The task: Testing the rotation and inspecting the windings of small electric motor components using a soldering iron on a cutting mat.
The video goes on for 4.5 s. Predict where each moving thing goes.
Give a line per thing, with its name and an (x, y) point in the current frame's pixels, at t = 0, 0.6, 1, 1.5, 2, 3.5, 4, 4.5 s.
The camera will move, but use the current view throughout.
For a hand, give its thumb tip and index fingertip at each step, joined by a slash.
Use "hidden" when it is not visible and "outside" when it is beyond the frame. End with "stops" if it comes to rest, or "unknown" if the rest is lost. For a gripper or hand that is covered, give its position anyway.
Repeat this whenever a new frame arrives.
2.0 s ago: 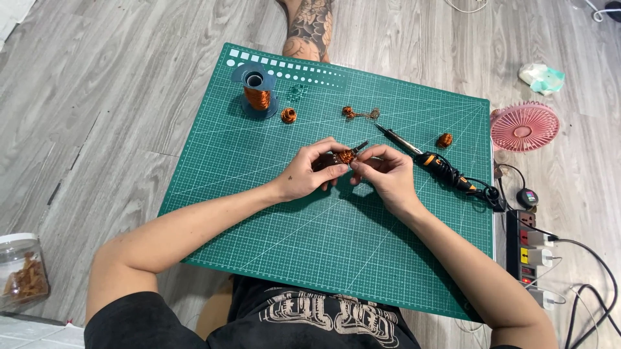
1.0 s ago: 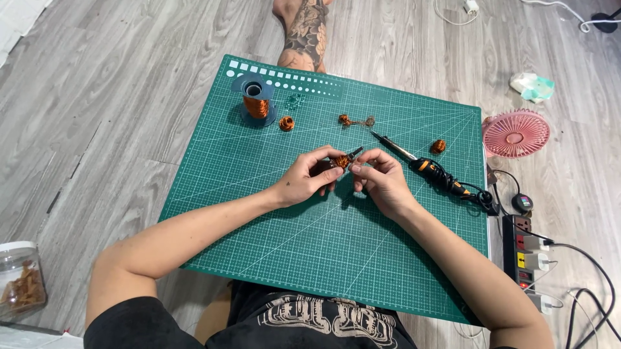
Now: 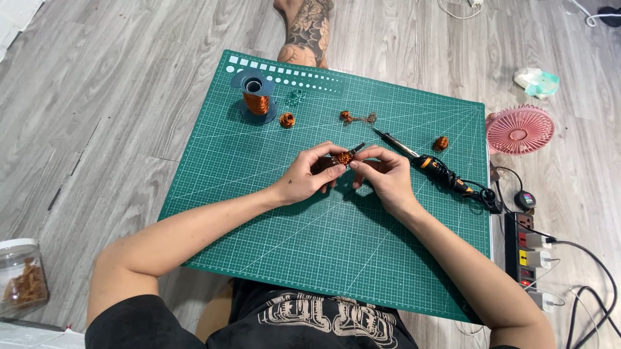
dark-handled screwdriver: (333, 161) (335, 162) (335, 162) (335, 164) (335, 167) (337, 172) stops
copper wire coil: (343, 158) (345, 159) (346, 159) (346, 161) (347, 164) stops
left hand: (344, 164)/(352, 155) (346, 166)/(353, 157) (346, 166)/(353, 157) (348, 170)/(352, 158) (349, 174)/(352, 161) stops
right hand: (352, 165)/(355, 158) (353, 165)/(358, 159) (352, 165)/(356, 159) (360, 160)/(357, 154) (360, 161)/(360, 165) (364, 164)/(361, 171) stops

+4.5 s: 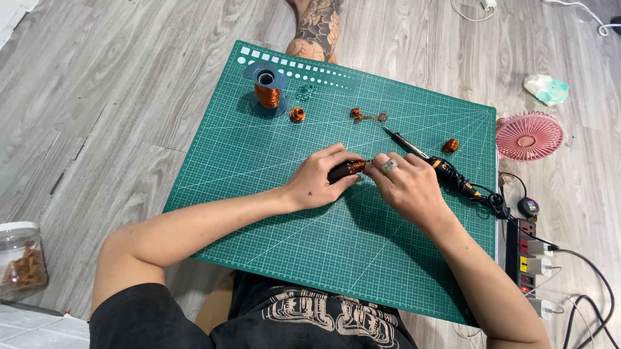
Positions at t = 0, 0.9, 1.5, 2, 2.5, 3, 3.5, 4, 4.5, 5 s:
copper wire coil: (358, 166) (356, 160) (353, 160) (351, 158) (352, 162) (354, 166) (353, 174) (355, 179) (353, 174) (352, 175)
left hand: (358, 176)/(362, 162) (347, 155)/(365, 158) (356, 165)/(361, 163) (352, 161)/(359, 161) (350, 162)/(355, 168) (351, 165)/(351, 170) (353, 168)/(350, 174) (351, 174)/(351, 182) (347, 169)/(350, 175) (351, 187)/(350, 172)
right hand: (371, 162)/(374, 171) (366, 160)/(368, 165) (365, 165)/(365, 170) (362, 169)/(361, 171) (358, 171)/(361, 159) (353, 174)/(354, 158) (354, 177)/(353, 164) (355, 184)/(358, 173) (354, 180)/(356, 166) (356, 179)/(357, 166)

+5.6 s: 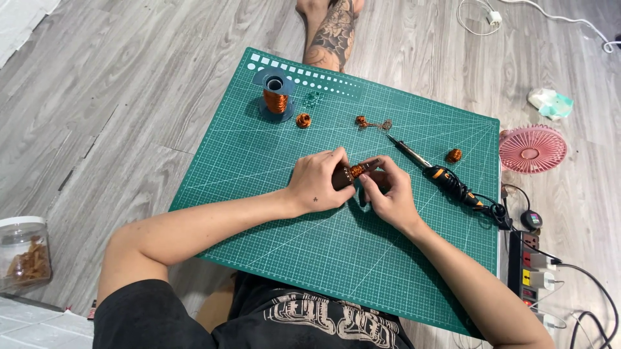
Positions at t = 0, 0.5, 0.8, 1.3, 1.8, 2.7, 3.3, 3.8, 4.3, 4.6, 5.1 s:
dark-handled screwdriver: (346, 175) (347, 176) (346, 174) (349, 183) (354, 185) (352, 178) (350, 163) (352, 166) (356, 186) stops
copper wire coil: (357, 170) (359, 174) (358, 173) (360, 184) (363, 185) (366, 180) (383, 166) (390, 164) (379, 168) (375, 170) (375, 172)
left hand: (354, 183)/(344, 169) (352, 181)/(353, 167) (352, 182)/(352, 166) (354, 186)/(354, 177) (357, 183)/(354, 177) (356, 189)/(355, 171) (356, 171)/(356, 155) (358, 175)/(356, 157) (361, 182)/(358, 174) (358, 179)/(361, 170) (359, 188)/(368, 175)
right hand: (364, 176)/(360, 164) (359, 183)/(359, 167) (358, 184)/(359, 169) (355, 196)/(365, 172) (359, 194)/(368, 187) (366, 187)/(370, 177) (384, 168)/(384, 160) (396, 165)/(389, 158) (381, 171)/(373, 163) (375, 176)/(373, 163) (376, 176)/(372, 164)

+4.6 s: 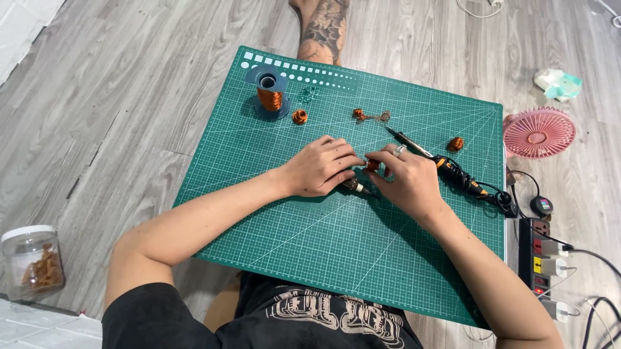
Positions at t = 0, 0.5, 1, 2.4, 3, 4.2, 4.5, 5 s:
left hand: (356, 174)/(358, 164) (357, 183)/(366, 169) (357, 191)/(361, 170) (357, 192)/(371, 162) (356, 192)/(374, 158) (356, 192)/(367, 166) (353, 191)/(368, 166) (356, 185)/(374, 166)
right hand: (374, 170)/(371, 157) (375, 170)/(370, 158) (370, 168)/(365, 160) (373, 174)/(371, 139) (377, 167)/(378, 130) (377, 154)/(372, 155) stops

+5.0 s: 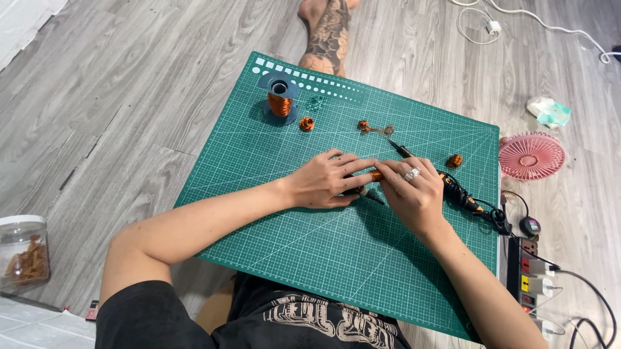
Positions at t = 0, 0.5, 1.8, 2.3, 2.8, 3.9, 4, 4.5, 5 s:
copper wire coil: (376, 175) hidden (378, 173) (378, 170) hidden (365, 173) (365, 173) (360, 172) (355, 164)
left hand: (359, 193)/(378, 175) (361, 198)/(363, 181) (359, 194)/(377, 172) (361, 185)/(376, 168) (367, 182)/(376, 176) (369, 171)/(369, 166) (369, 170)/(368, 166) (365, 173)/(361, 163) (363, 167)/(359, 158)
right hand: (382, 165)/(378, 166) (368, 178)/(365, 169) (380, 167)/(376, 165) (379, 172)/(376, 160) (365, 188)/(375, 147) (370, 177)/(370, 166) (369, 177)/(370, 166) (370, 176)/(371, 168) (371, 178)/(360, 169)

